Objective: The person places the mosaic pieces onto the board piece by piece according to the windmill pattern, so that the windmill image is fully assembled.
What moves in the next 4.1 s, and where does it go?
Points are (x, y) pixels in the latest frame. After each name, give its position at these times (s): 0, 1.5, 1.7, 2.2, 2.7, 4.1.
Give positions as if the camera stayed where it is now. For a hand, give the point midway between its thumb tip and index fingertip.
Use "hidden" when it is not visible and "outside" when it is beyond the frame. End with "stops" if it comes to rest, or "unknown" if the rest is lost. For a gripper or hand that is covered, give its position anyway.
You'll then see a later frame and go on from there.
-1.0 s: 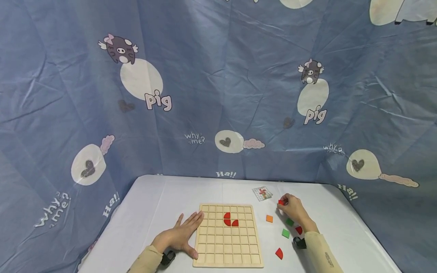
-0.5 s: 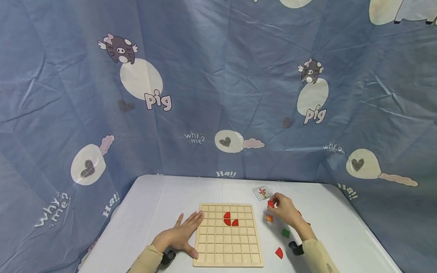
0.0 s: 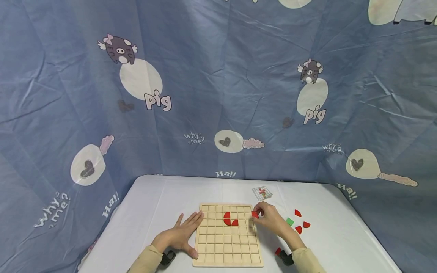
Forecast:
red quarter-circle mosaic piece: (255, 215) (242, 222) stops
right hand: (248, 215) (236, 223) (236, 223) (236, 223) (238, 220) (295, 215)

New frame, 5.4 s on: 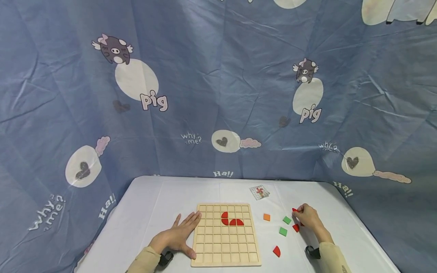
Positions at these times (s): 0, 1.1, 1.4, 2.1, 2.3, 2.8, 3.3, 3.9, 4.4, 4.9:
red quarter-circle mosaic piece: (295, 210) (292, 212) (293, 212) (293, 212) (293, 211) (292, 211) (289, 207) (260, 210) (236, 220) (221, 226)
right hand: (292, 213) (290, 212) (291, 210) (290, 213) (289, 214) (288, 214) (284, 210) (255, 211) (231, 221) (215, 227)

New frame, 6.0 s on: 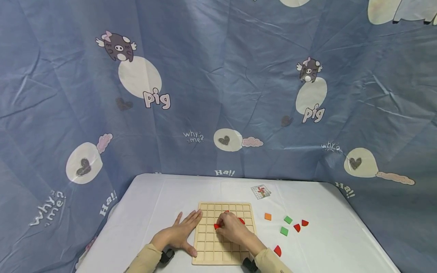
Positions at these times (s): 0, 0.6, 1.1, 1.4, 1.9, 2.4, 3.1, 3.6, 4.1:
right hand: (212, 228) (212, 227) (212, 226) (216, 223) (227, 226) (251, 233) (270, 246) (271, 250) (267, 244)

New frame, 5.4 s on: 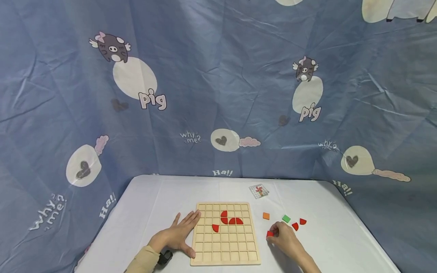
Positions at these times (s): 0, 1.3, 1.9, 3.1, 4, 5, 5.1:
red quarter-circle mosaic piece: (270, 234) (258, 227) (233, 226) (224, 227) stops
right hand: (264, 236) (251, 229) (226, 228) (217, 230) stops

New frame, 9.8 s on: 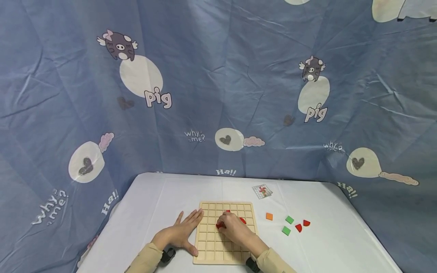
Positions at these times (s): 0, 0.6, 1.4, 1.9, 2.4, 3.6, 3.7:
right hand: (214, 227) (213, 227) (236, 226) (267, 224) (293, 224) (293, 227) (293, 228)

